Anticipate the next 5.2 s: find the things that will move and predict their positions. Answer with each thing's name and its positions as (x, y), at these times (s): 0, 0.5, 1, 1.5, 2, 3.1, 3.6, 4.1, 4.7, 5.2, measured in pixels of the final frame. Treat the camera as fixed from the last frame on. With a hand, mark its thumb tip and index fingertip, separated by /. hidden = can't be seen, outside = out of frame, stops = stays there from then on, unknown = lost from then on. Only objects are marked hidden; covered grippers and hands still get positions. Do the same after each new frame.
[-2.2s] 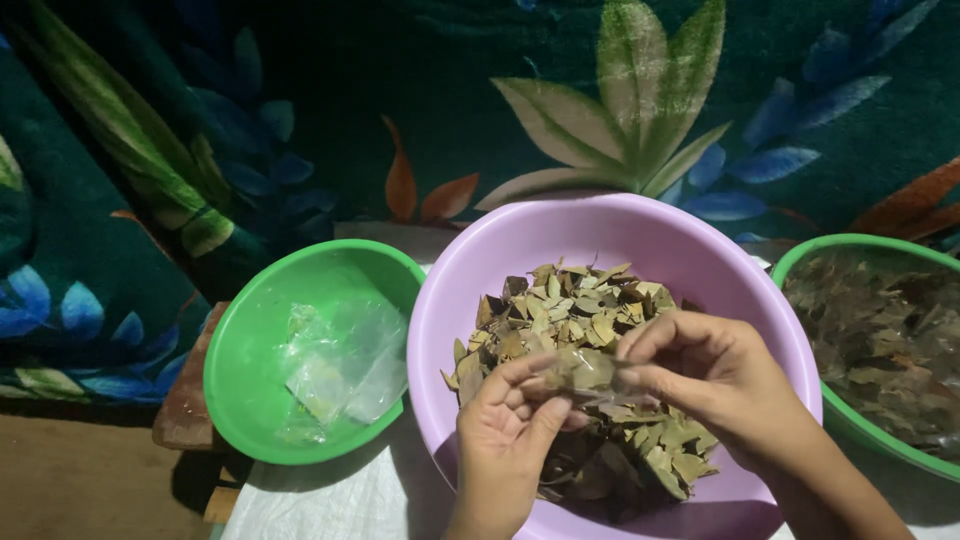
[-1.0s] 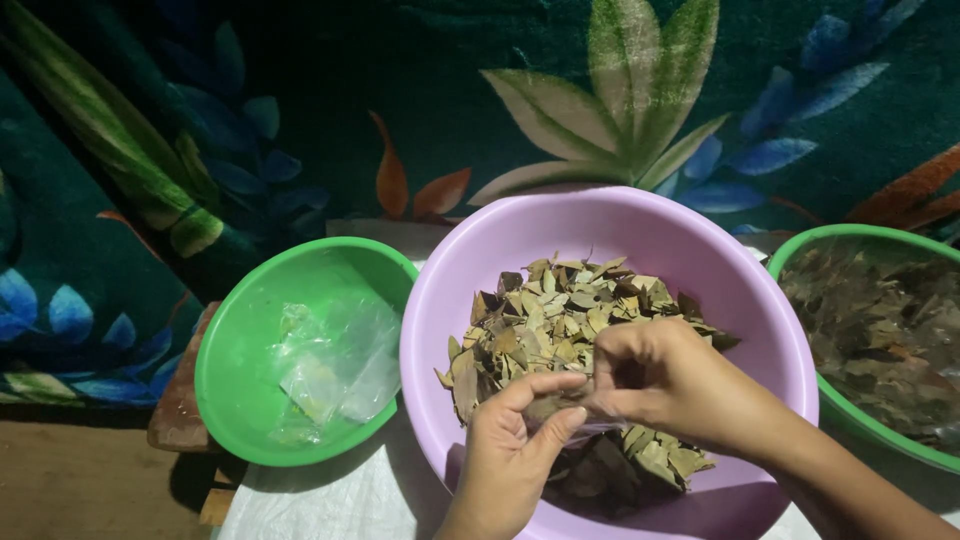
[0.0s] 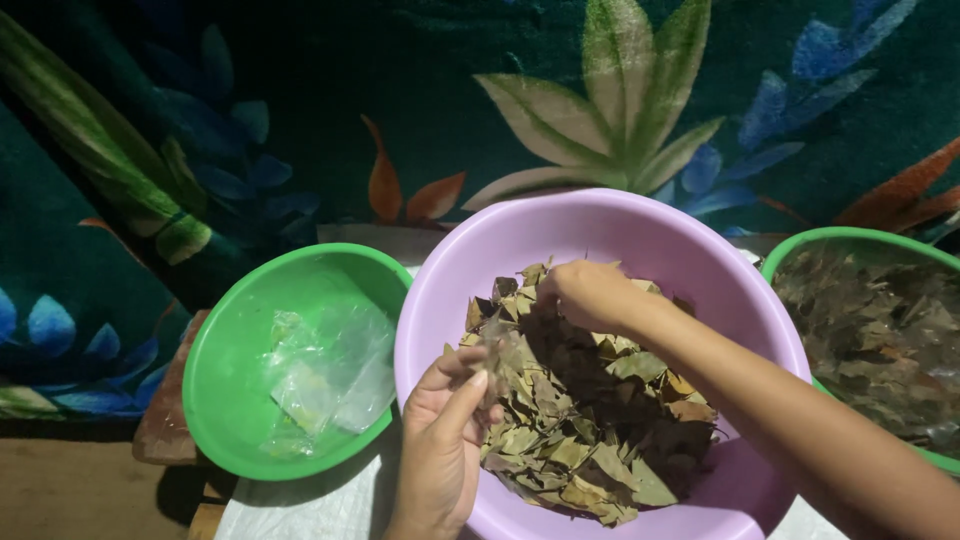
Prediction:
small clear plastic bag of bay leaves: (501, 360) (504, 366) (538, 409) (555, 426) (571, 437) (570, 416) (542, 397) (549, 401) (550, 417) (539, 413)
dried olive-green bay leaf: hidden (564, 289) (551, 384) hidden hidden hidden hidden hidden hidden hidden
left hand: (486, 379)/(481, 352) (496, 383)/(502, 356) (545, 392)/(567, 381) (551, 406)/(577, 396) (565, 424)/(591, 431) (570, 417)/(569, 396) (525, 384)/(516, 374) (516, 386)/(530, 377) (549, 409)/(549, 385) (551, 412)/(545, 384)
right hand: (568, 301)/(537, 311) (576, 301)/(583, 302) (563, 446)/(557, 430) (587, 458)/(558, 448) (580, 436)/(592, 431) (606, 401)/(590, 383) (600, 379)/(603, 364) (606, 386)/(615, 386) (554, 411)/(560, 411) (554, 404)/(535, 398)

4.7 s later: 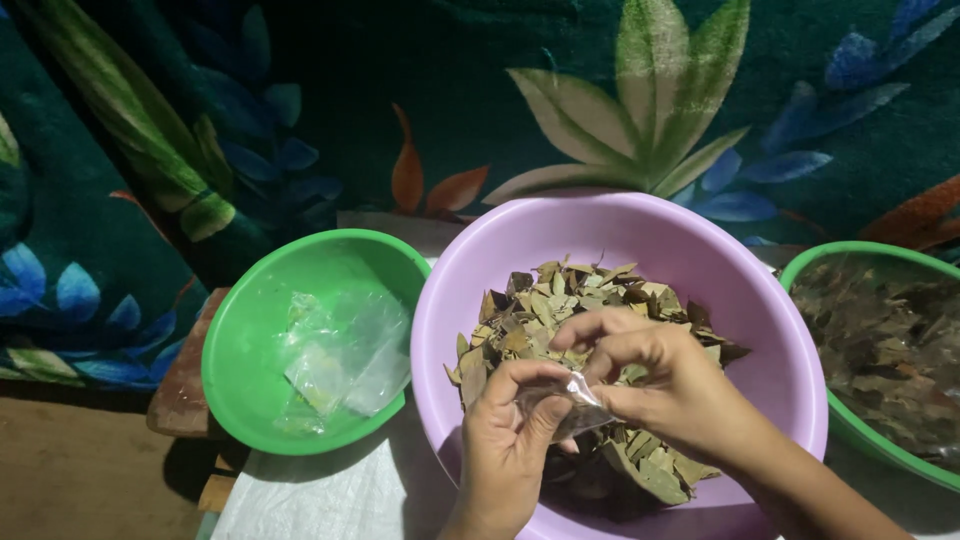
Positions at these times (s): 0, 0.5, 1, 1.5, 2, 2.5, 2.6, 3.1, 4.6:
small clear plastic bag of bay leaves: (567, 407) (558, 401) (557, 397) (559, 398) (550, 420) (570, 418) (582, 424) (600, 452) (594, 425)
dried yellow-brown bay leaf: hidden hidden hidden hidden hidden (636, 360) (633, 367) (608, 412) (610, 406)
left hand: (567, 398)/(567, 376) (570, 401)/(563, 375) (568, 402)/(552, 390) (572, 405)/(572, 388) (538, 401)/(546, 395) (571, 431)/(576, 395) (583, 436)/(588, 388) (599, 454)/(610, 440) (580, 416)/(564, 405)
right hand: (572, 400)/(578, 401) (575, 392)/(556, 385) (583, 384)/(573, 409) (576, 396)/(564, 387) (626, 387)/(608, 371) (656, 361)/(659, 369) (657, 372)/(666, 385) (627, 409)/(635, 417) (645, 413)/(651, 421)

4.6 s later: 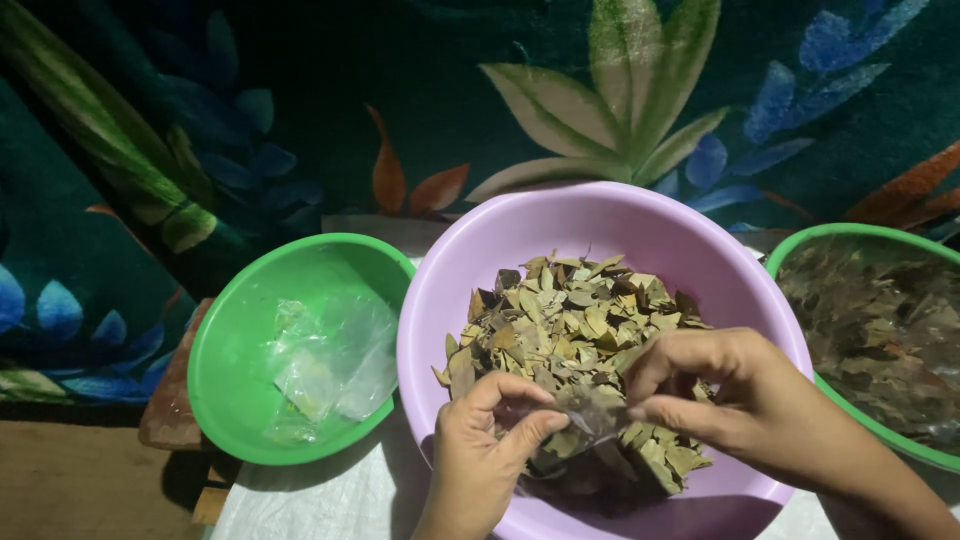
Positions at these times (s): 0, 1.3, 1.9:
small clear plastic bag of bay leaves: (579, 424) (567, 392) (554, 396)
left hand: (566, 416)/(550, 405) (567, 411)/(532, 314) (554, 404)/(528, 323)
right hand: (628, 411)/(635, 419) (600, 400)/(591, 394) (588, 406)/(595, 382)

